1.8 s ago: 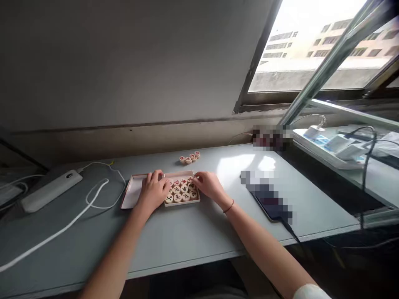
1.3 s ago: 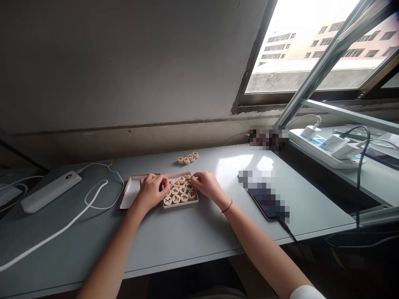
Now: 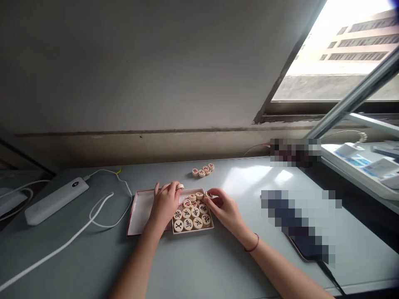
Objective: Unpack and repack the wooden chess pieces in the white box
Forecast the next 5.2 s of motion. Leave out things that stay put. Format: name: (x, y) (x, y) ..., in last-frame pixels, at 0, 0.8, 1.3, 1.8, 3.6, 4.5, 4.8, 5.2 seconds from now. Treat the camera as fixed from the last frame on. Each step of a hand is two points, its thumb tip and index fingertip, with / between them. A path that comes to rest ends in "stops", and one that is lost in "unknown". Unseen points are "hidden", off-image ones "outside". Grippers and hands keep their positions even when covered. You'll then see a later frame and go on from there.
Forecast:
black smartphone: (298, 233) (298, 233) (298, 233) (298, 233) (316, 226) (323, 236) stops
round wooden chess piece: (207, 195) (197, 183) (196, 188) stops
round wooden chess piece: (180, 187) (170, 189) (181, 196) (198, 188) (196, 185) stops
round wooden chess piece: hidden hidden hidden hidden hidden (181, 204) (182, 196) (208, 180)
round wooden chess piece: hidden hidden hidden hidden hidden hidden (177, 195) (176, 186)
left hand: (178, 191)/(180, 190) (169, 189)/(170, 189) (182, 190)/(183, 190) (178, 189)/(180, 185) (165, 190)/(170, 188) (175, 202)/(174, 208) (182, 194)/(181, 192) (180, 187)/(175, 183)
right hand: (206, 198)/(207, 196) (195, 188)/(197, 188) (196, 197)/(192, 184) (199, 186)/(198, 185) (304, 220)/(337, 209) (189, 205)/(180, 209) (183, 203)/(177, 195) (207, 181)/(206, 180)

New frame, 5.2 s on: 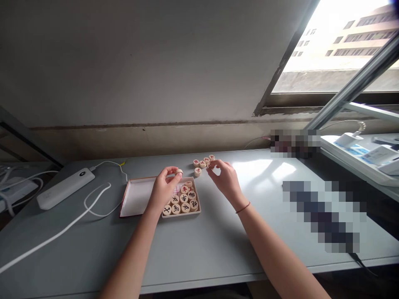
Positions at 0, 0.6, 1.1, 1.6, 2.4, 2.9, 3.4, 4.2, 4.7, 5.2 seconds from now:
round wooden chess piece: (179, 172) (197, 170) (198, 168) (198, 165) (204, 167) stops
round wooden chess piece: hidden hidden hidden hidden (192, 185) (191, 176) (211, 168) stops
round wooden chess piece: hidden hidden hidden hidden hidden (185, 178) (184, 173) (210, 166) stops
left hand: (182, 173)/(178, 171) (197, 178)/(200, 168) (198, 173)/(198, 167) (199, 171)/(199, 163) (184, 185)/(183, 192) (188, 175)/(187, 178) (185, 177)/(185, 170) (184, 179)/(187, 178) (193, 187)/(190, 192) (188, 174)/(186, 176)
right hand: (208, 169)/(207, 169) (201, 171)/(201, 169) (208, 172)/(206, 169) (206, 171)/(206, 168) (193, 189)/(189, 188) (190, 184)/(185, 176) (210, 168)/(209, 169) (212, 170)/(209, 166) (198, 179)/(194, 180) (197, 177)/(194, 171)

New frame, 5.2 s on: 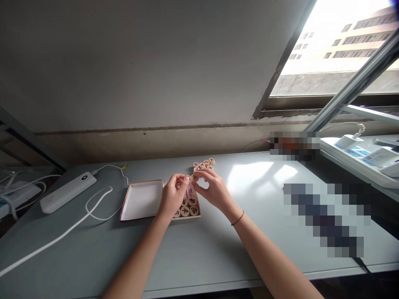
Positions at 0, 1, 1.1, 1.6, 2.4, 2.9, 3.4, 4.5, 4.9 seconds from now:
white box lid with red edge: (142, 200) (142, 200) (142, 200) (142, 200) (135, 202) (136, 198) (131, 203) stops
round wooden chess piece: (191, 179) (221, 167) (218, 169) stops
round wooden chess piece: hidden hidden hidden (166, 203) (167, 204) (167, 203) (172, 184) (197, 179) (196, 177)
left hand: (188, 177)/(186, 179) (194, 186)/(195, 174) (194, 185)/(196, 175) (169, 180)/(171, 180) (170, 201)/(164, 211) (170, 205)/(168, 205) (177, 186)/(175, 183) (168, 184)/(169, 178) (167, 187)/(168, 185)
right hand: (197, 180)/(194, 175) (220, 168)/(219, 162) (220, 170)/(219, 167) (212, 170)/(211, 165) (196, 187)/(191, 188) (194, 186)/(189, 186) (185, 192)/(183, 180) (201, 180)/(199, 176) (199, 181)/(197, 174)

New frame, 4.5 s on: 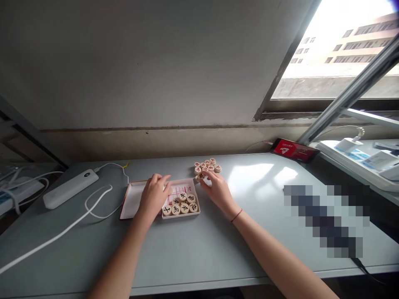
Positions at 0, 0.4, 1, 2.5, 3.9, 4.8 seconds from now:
round wooden chess piece: hidden hidden (188, 183) (206, 179) (207, 176) (206, 175)
round wooden chess piece: hidden hidden hidden hidden (185, 199) (181, 189)
left hand: (170, 183)/(171, 177) (168, 186)/(170, 184) (186, 182)/(191, 181) (178, 198)/(178, 203) (163, 191)/(169, 183) (184, 190)/(182, 191)
right hand: (202, 179)/(200, 176) (200, 181)/(199, 173) (191, 191)/(188, 188) (191, 194)/(186, 194) (211, 180)/(208, 178) (196, 192)/(196, 199)

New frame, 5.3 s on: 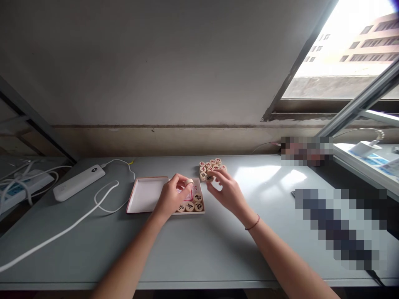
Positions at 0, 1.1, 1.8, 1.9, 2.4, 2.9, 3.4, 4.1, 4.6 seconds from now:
round wooden chess piece: (210, 179) (220, 179) (220, 179) (220, 179) (220, 179) hidden hidden hidden hidden
round wooden chess piece: (190, 182) (200, 186) (221, 175) stops
round wooden chess piece: hidden hidden (198, 198) (198, 198) (202, 194) (204, 190) (209, 177) (226, 177) (226, 177)
round wooden chess piece: hidden hidden hidden hidden hidden hidden (197, 180) (197, 187) (227, 174)
left hand: (192, 184)/(189, 184) (201, 193)/(205, 184) (170, 188)/(176, 180) (169, 188)/(177, 180) (181, 184)/(182, 183) (202, 196)/(200, 199) (197, 185)/(195, 184) (197, 190)/(202, 181) (181, 182)/(184, 180)
right hand: (209, 182)/(207, 175) (202, 190)/(201, 186) (223, 181)/(219, 176) (222, 180)/(218, 175) (204, 185)/(204, 193) (207, 185)/(202, 189) (209, 183)/(206, 176) (197, 191)/(195, 186) (231, 178)/(229, 176)

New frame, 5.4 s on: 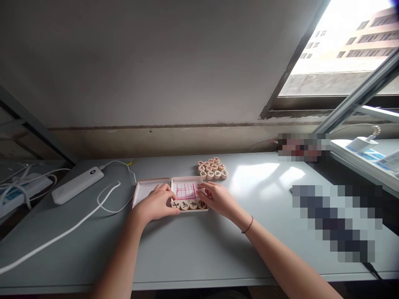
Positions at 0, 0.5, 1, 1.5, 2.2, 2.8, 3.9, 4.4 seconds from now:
white box lid with red edge: (147, 191) (148, 197) (140, 198) (142, 193) stops
round wooden chess piece: (176, 203) (191, 190) (207, 185) hidden hidden hidden hidden hidden
round wooden chess piece: hidden hidden (173, 205) (172, 202) (187, 187) (207, 182) hidden hidden
round wooden chess piece: hidden hidden (181, 203) (181, 203) (181, 203) (181, 203) (183, 190) (191, 185)
left hand: (179, 210)/(177, 206) (193, 193)/(189, 198) (168, 191)/(174, 187) (178, 207)/(174, 206) (187, 190)/(185, 186) (170, 189)/(171, 188) (186, 189)/(184, 192) (193, 185)/(190, 186)
right hand: (199, 192)/(197, 192) (192, 191)/(194, 195) (211, 184)/(216, 190) (196, 191)/(195, 190) (190, 199)/(188, 187) (209, 187)/(207, 185) (196, 195)/(195, 189) (205, 190)/(210, 192)

